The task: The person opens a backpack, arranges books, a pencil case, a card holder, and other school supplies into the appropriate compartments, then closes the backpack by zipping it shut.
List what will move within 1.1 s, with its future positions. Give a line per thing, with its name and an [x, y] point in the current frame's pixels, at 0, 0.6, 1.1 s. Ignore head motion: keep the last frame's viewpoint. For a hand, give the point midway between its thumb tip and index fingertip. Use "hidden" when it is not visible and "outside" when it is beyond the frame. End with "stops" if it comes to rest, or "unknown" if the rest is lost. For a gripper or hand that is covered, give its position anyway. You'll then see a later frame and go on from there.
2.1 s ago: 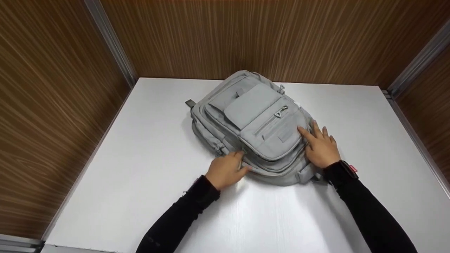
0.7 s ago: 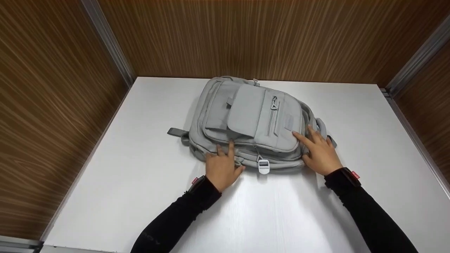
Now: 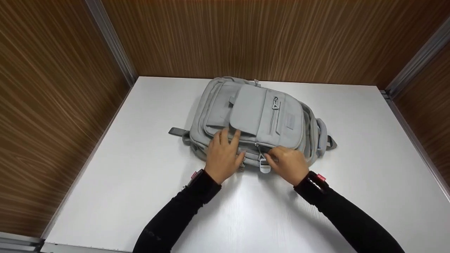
left hand: [246, 139] [259, 140] [258, 139]

